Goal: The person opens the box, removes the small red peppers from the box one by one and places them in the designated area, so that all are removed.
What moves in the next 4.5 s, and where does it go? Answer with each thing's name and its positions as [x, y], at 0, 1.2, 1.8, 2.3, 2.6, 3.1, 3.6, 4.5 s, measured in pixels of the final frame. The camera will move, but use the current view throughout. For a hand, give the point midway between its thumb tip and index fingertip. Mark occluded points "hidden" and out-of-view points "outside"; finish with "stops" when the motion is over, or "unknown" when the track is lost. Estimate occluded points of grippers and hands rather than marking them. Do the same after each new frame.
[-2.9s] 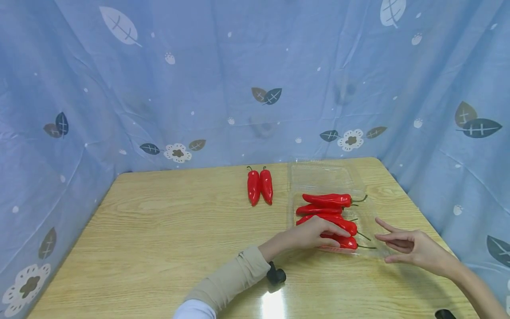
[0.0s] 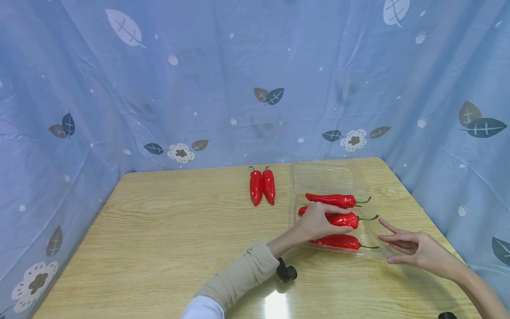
red pepper: [335, 221] [292, 217] [280, 220] [277, 226] [274, 223] [271, 218] [271, 218] [273, 223]
left hand: [354, 221] [305, 205] [286, 204] [280, 208] [276, 205] [272, 201] [273, 201] [273, 206]

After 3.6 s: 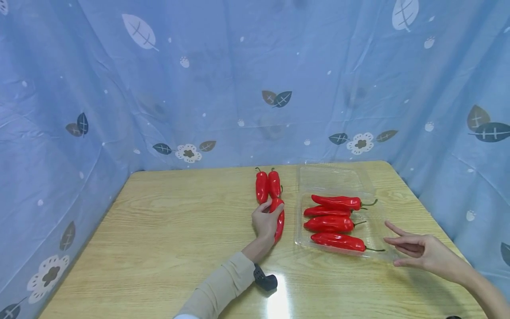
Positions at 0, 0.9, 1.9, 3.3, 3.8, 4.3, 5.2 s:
left hand: [279, 202] [279, 207] [280, 203] [338, 239] [363, 239] [364, 247] [362, 235]

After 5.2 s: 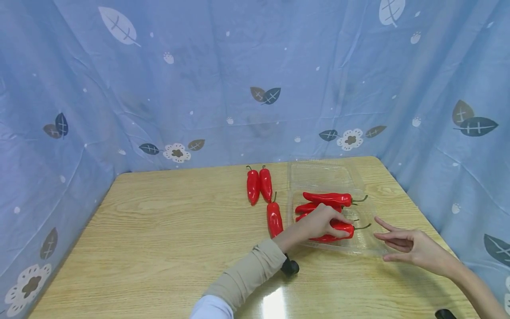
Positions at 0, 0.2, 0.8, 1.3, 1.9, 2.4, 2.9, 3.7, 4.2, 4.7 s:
red pepper: [331, 232] [329, 230] [311, 228] [289, 226] [263, 235] [252, 230] [250, 225] stops
left hand: [353, 231] [351, 227] [331, 214] [305, 210] [270, 213] [252, 207] [250, 203] [253, 206] [254, 205] [248, 200]

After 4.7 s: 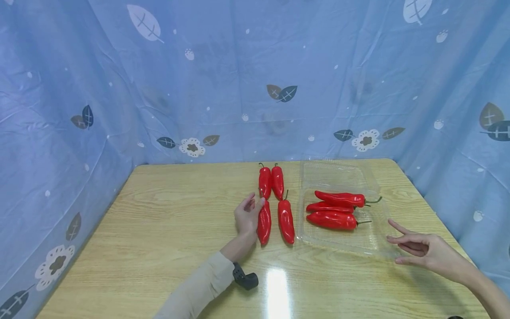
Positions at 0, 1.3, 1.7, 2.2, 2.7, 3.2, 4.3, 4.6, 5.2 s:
red pepper: [342, 199] [342, 199] [342, 199] [343, 201] [341, 201] [340, 210] [331, 209] [335, 208] [336, 209]
red pepper: [330, 207] [330, 207] [331, 209] [333, 212] [334, 214] [335, 224] stops
red pepper: [332, 220] [332, 220] [332, 220] [332, 220] [337, 228] [340, 238] stops
left hand: [260, 196] [331, 221] [352, 215] [354, 201] [349, 204] [351, 212] [343, 210] [353, 207] [353, 206]

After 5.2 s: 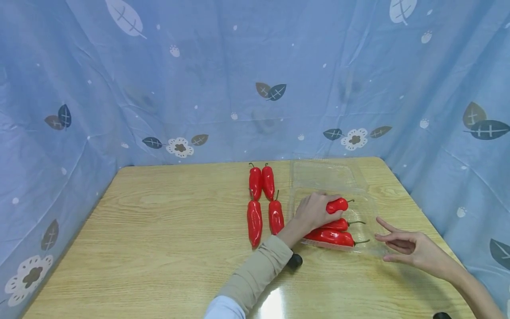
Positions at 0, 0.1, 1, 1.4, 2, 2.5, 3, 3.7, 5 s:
red pepper: [327, 208] [326, 208] [306, 209] [280, 215] [247, 208] [236, 198] [230, 189] [228, 177] [238, 182]
left hand: [344, 205] [343, 205] [320, 208] [293, 211] [256, 201] [241, 188] [232, 177] [229, 165] [240, 172]

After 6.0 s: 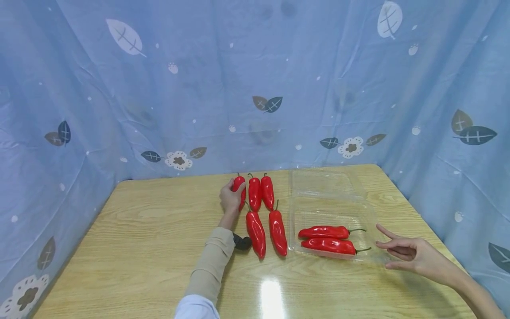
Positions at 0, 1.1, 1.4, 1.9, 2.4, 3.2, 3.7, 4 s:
left hand: [239, 181] [230, 184] [240, 194] [266, 225] [301, 229] [346, 224] [347, 231] [350, 231]

